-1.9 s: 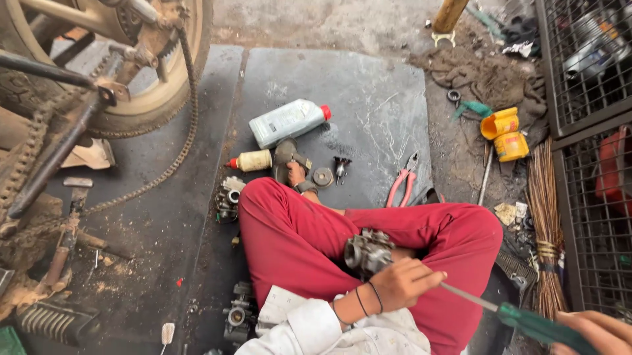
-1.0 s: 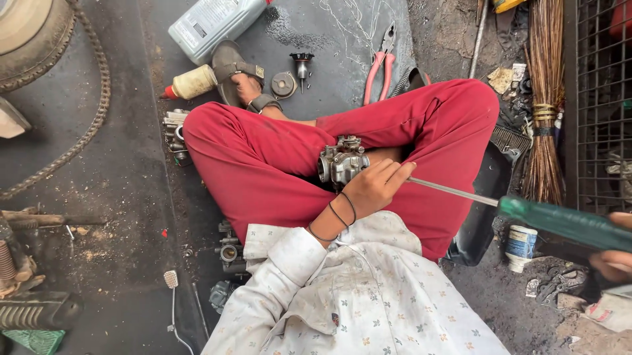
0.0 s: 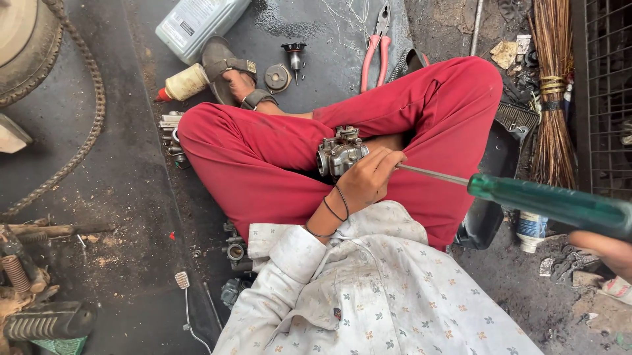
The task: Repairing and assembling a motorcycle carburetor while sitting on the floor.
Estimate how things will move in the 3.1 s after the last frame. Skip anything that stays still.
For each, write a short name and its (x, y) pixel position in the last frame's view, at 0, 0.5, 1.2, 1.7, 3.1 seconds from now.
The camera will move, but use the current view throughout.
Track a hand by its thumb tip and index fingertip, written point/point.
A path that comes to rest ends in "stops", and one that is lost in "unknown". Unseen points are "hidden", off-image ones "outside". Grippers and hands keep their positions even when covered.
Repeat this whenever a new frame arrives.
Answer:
long green-handled screwdriver: (476, 184) (490, 193) hidden hidden (458, 179)

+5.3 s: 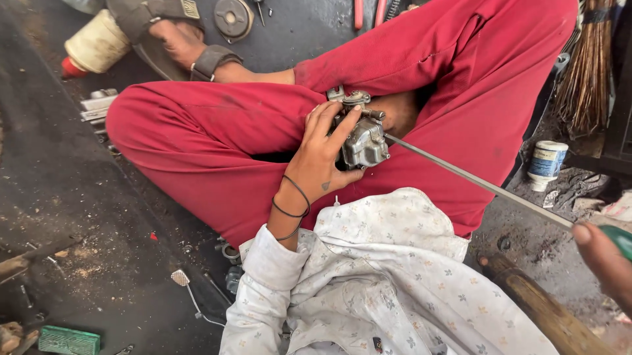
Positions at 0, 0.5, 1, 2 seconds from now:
metal carburetor body: (360, 133) (364, 133) (352, 149) (323, 145)
left hand: (360, 176)/(359, 109) (361, 175)/(363, 113) (354, 183)/(352, 127) (332, 171)/(318, 172)

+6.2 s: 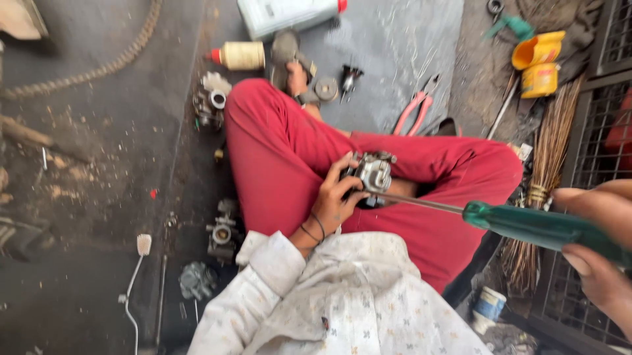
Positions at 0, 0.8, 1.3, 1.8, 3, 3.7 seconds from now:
metal carburetor body: (372, 176) (367, 166) (364, 160) (364, 159) (372, 165) (372, 167)
long green-handled screwdriver: (469, 212) (467, 204) (510, 192) (522, 201) (492, 193) (473, 191)
left hand: (368, 194)/(359, 187) (360, 184)/(354, 178) (355, 178)/(350, 173) (353, 175)/(348, 170) (364, 182)/(357, 174) (363, 182)/(356, 176)
right hand: (585, 227)/(589, 193) (545, 264)/(540, 201) (611, 272)/(551, 172) (583, 269)/(539, 193) (571, 231)/(572, 182) (554, 213)/(604, 197)

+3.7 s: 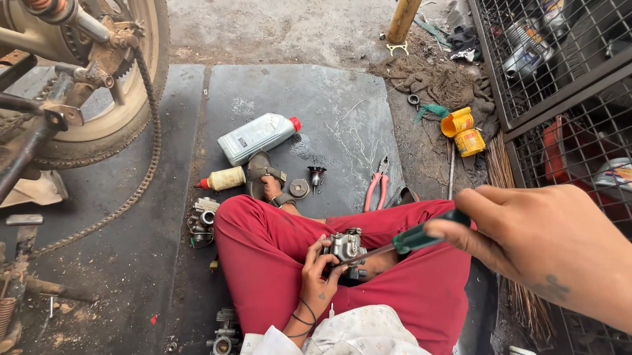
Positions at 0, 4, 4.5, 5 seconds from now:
metal carburetor body: (347, 250) (349, 272) (356, 279) (324, 297)
long green-handled screwdriver: (398, 245) hidden hidden (531, 322)
left hand: (343, 266)/(336, 263) (356, 285)/(355, 270) (366, 299)/(363, 278) (321, 309)/(310, 281)

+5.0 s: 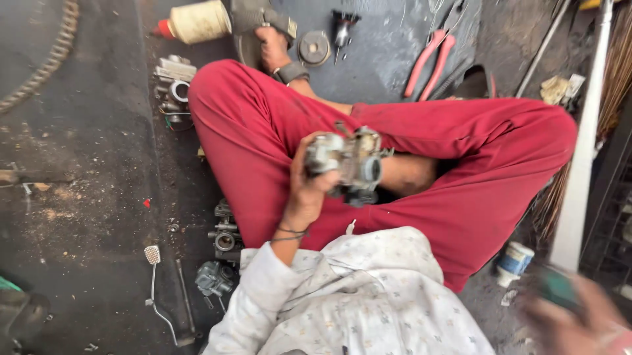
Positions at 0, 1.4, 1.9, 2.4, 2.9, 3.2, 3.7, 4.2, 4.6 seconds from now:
metal carburetor body: (346, 164) (397, 184) (416, 167) (413, 161) (424, 154) (420, 161) (423, 158) (418, 148) (418, 148)
long green-handled screwdriver: (571, 227) (443, 247) (410, 237) (385, 239) stops
left hand: (340, 178)/(330, 139) (361, 153)/(399, 159) (368, 184)/(369, 158) (339, 221)/(347, 207) (387, 186)/(383, 153) (348, 88)/(347, 51) (326, 54)/(327, 29) (336, 52)/(328, 21) (362, 27)/outside
right hand: (501, 301)/(513, 278) (403, 233)/(454, 188) (412, 201)/(448, 163) (411, 192)/(446, 155) (423, 188)/(475, 139) (457, 164)/(494, 130) (465, 137)/(477, 118) (496, 74)/(506, 60) (482, 47)/(493, 32)

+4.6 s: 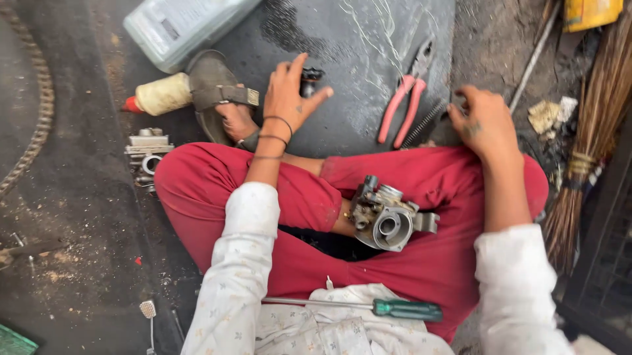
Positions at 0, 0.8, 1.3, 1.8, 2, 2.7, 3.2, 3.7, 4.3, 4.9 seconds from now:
metal carburetor body: (385, 217) (392, 210) (390, 211) (384, 211) (379, 208) (382, 197) (380, 197) (381, 201) stops
black diaphragm slide with needle: (310, 81) (401, 237) (404, 239) (403, 242) (392, 240) (394, 226) (392, 226) (392, 229) stops
long coil spring: (423, 124) (428, 115) (503, 258) (436, 301) (438, 306) (435, 300) (435, 299) (438, 300) (437, 297) (445, 289)
left hand: (324, 93)/(299, 58) (407, 265)/(408, 240) (410, 269)/(426, 244) (409, 288)/(409, 245) (398, 258)/(392, 236) (388, 244)/(380, 244) (386, 244)/(376, 242) (386, 250)/(374, 251) (382, 249)/(372, 240) (392, 233)/(381, 229)
right hand: (446, 104)/(456, 86) (446, 84)/(452, 77) (540, 192)/(547, 174) (421, 252)/(417, 241) (416, 251)/(411, 240) (423, 241)/(422, 230) (423, 240)/(422, 233) (421, 240)/(424, 234) (416, 235)/(422, 227) (417, 234)/(414, 224)

